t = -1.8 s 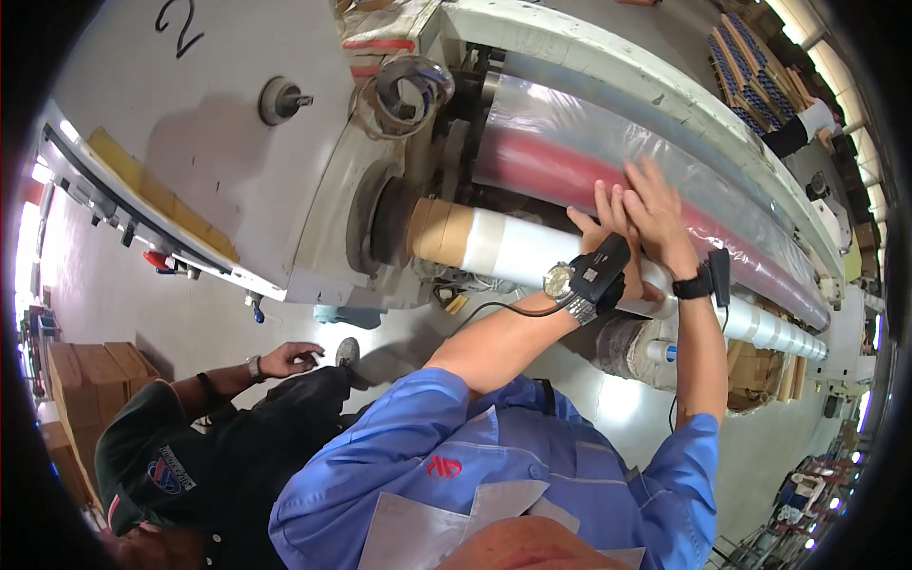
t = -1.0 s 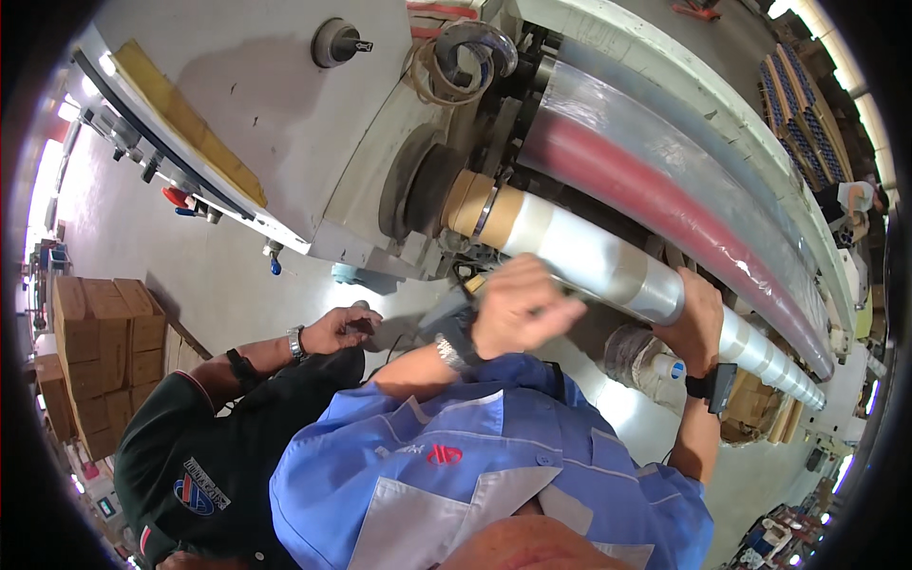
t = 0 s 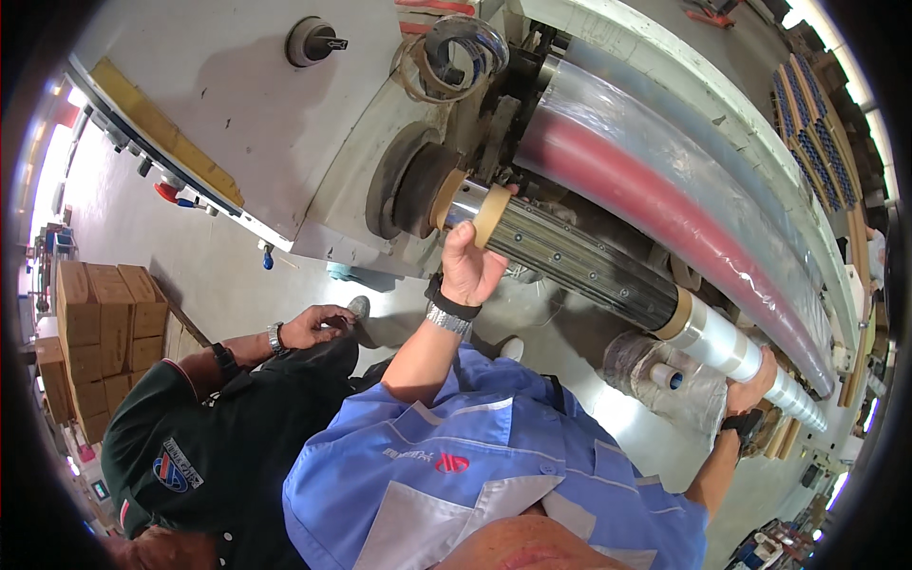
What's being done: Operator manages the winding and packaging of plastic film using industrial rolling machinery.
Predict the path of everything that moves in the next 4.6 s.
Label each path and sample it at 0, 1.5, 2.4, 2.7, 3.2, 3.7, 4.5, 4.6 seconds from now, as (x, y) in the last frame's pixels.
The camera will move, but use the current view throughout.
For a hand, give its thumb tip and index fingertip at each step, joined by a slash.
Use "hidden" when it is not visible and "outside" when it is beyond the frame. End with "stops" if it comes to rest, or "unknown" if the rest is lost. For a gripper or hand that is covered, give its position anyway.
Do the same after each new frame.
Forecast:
long white film roll on cardboard core: (750, 363) (803, 409) (827, 436) (815, 435) (817, 424) (830, 434) (805, 408) (802, 404)
cardboard tape ring with blue lining: (492, 217) (758, 354) (811, 411) (804, 422) (804, 446) (827, 412) (813, 381) (813, 382)
left hand: (461, 224)/(496, 185) (764, 367)/(761, 340) (814, 414)/(814, 402) (804, 428)/(805, 416) (803, 450)/(809, 441) (816, 428)/(827, 421) (786, 411)/(808, 393) (788, 412)/(809, 394)
right hand: (739, 367)/(766, 349) (785, 411)/(805, 402) (828, 436)/(826, 426) (827, 462)/(825, 453) (826, 448)/(824, 438) (832, 422)/(832, 414) (805, 409)/(806, 402) (799, 403)/(800, 399)

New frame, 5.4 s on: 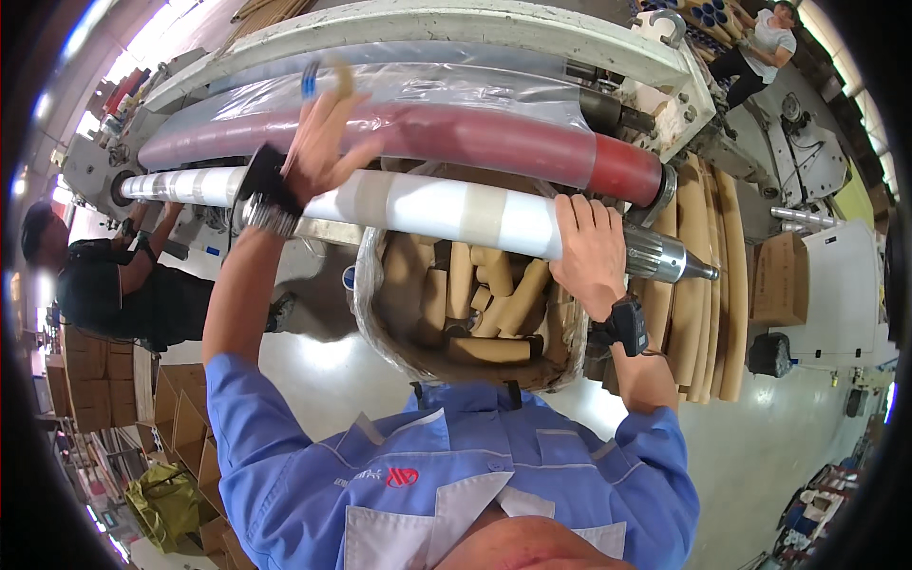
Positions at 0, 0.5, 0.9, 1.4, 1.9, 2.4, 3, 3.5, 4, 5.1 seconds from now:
long white film roll on cardboard core: (356, 197) (331, 197) (331, 197) (334, 200) (341, 200) (204, 188) stops
cardboard tape ring with blue lining: (328, 83) (414, 76) (419, 74) (416, 76) (414, 74) (444, 76) (205, 104) (212, 115) (234, 104) (167, 131)
left hand: (373, 149)/(366, 96) (462, 126)/(432, 98) (441, 159)/(438, 103) (426, 158)/(435, 106) (426, 155)/(435, 101) (450, 156)/(451, 116) (231, 125)/(225, 106) (231, 145)/(227, 126) (243, 135)/(243, 125) (172, 155)/(173, 137)
right hand: (571, 248)/(563, 204) (572, 152)/(588, 114) (567, 163)/(578, 128) (577, 253)/(579, 200) (578, 252)/(580, 201) (553, 145)/(577, 106) (561, 153)/(608, 132) (295, 79)/(345, 44) (257, 117)/(284, 91) unknown

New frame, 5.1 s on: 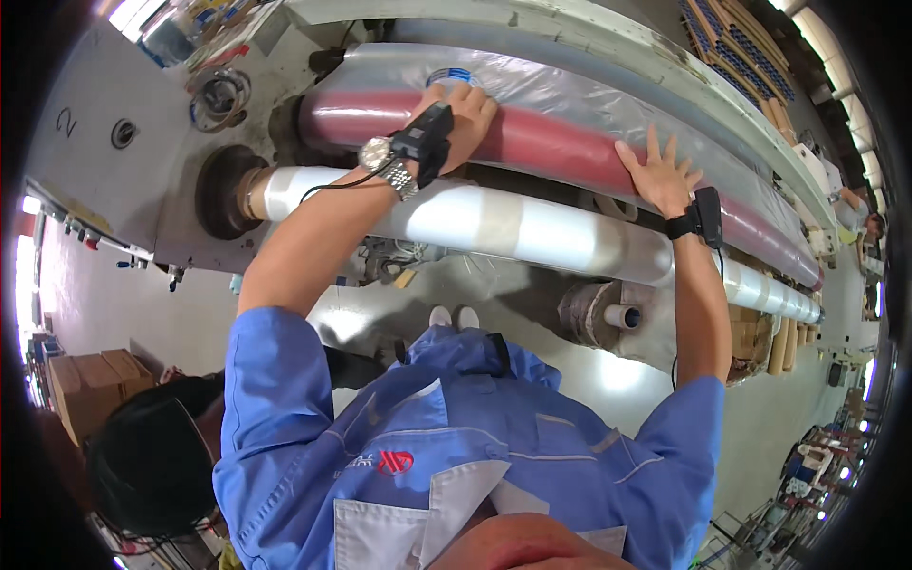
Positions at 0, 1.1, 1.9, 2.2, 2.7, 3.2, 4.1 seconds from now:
cardboard tape ring with blue lining: (450, 81) (354, 285) (346, 249) (344, 250) (343, 250) hidden hidden
left hand: (467, 140)/(487, 105) (341, 238)/(365, 235) (306, 213)/(335, 216) (303, 214)/(327, 221) (310, 212)/(329, 226) (258, 316)/(245, 307) (123, 252)/(131, 252)

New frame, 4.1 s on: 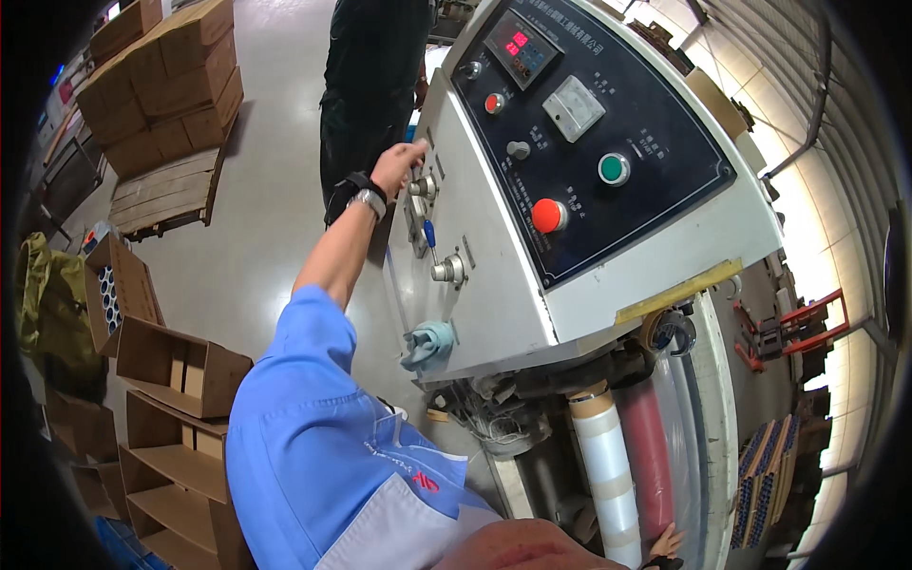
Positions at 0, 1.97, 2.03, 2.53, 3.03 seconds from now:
right hand: (666, 524)/(676, 531) (663, 517)/(681, 536) (663, 518)/(679, 537) (654, 531)/(669, 553) outside

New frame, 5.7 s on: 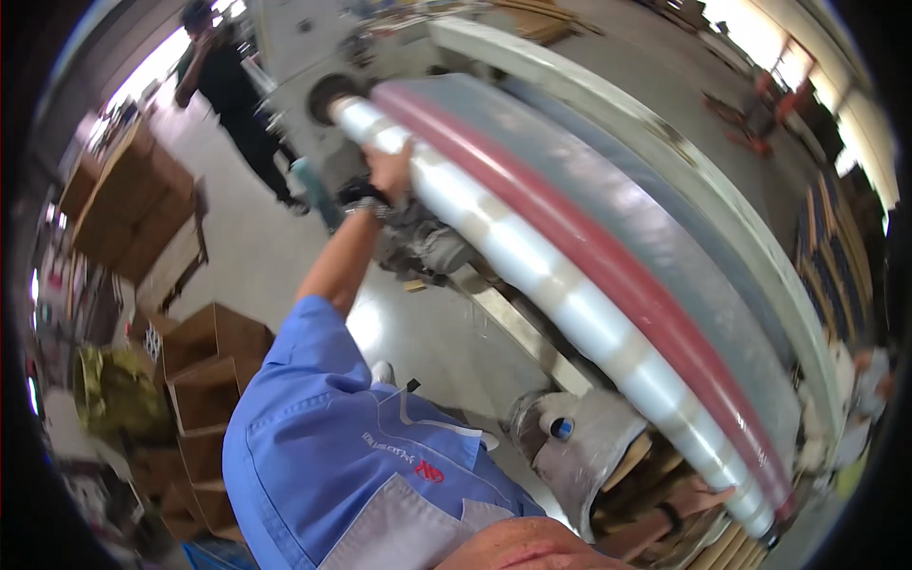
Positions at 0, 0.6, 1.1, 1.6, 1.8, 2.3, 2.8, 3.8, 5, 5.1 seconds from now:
cardboard tape ring with blue lining: hidden hidden (269, 205) (227, 43) outside hidden hidden hidden hidden hidden
left hand: (407, 155)/(384, 143) (294, 269)/(297, 264) (269, 185)/(280, 176) (242, 149)/(251, 145) (241, 169)/(248, 168) (232, 122)/(231, 113) (255, 59)/(251, 50) (257, 73)/(254, 59) (259, 58)/(262, 54) (261, 61)/(263, 54)
right hand: (728, 479)/(737, 471) (401, 127)/(404, 133) (278, 192)/(285, 185) (229, 58)/(225, 53) outside (225, 19)/(224, 13) (305, 254)/(307, 260) (329, 325)/(332, 328) (247, 64)/(246, 55) (251, 62)/(250, 51)

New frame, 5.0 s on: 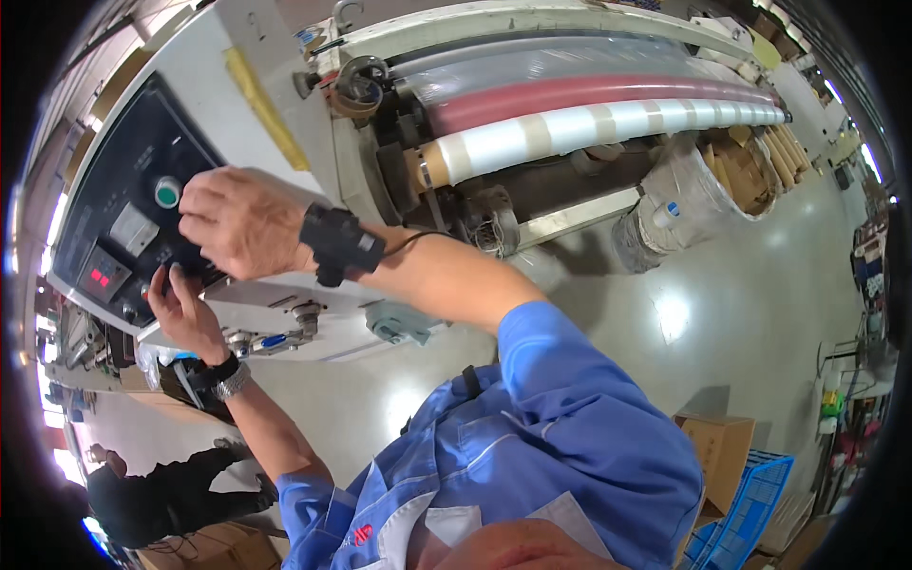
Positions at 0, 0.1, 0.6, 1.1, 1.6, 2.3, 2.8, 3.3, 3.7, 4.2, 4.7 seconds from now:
left hand: (175, 270)/(167, 266) (180, 272)/(168, 266) (197, 261)/(179, 264) (188, 250)/(198, 276) (178, 253)/(190, 273) (174, 272)/(168, 278) (173, 277)/(168, 282) (176, 273)/(171, 274) (194, 379)/(197, 371) (195, 390)/(219, 372) (276, 319)/(230, 321)
right hand: (210, 257)/(197, 237) (211, 249)/(194, 226) (228, 239)/(194, 213) (219, 225)/(174, 196) (197, 259)/(172, 202) (306, 276)/(278, 258) (298, 277)/(274, 258) (301, 271)/(277, 254) (311, 270)/(287, 248) (309, 273)/(287, 256) (301, 281)/(278, 260)

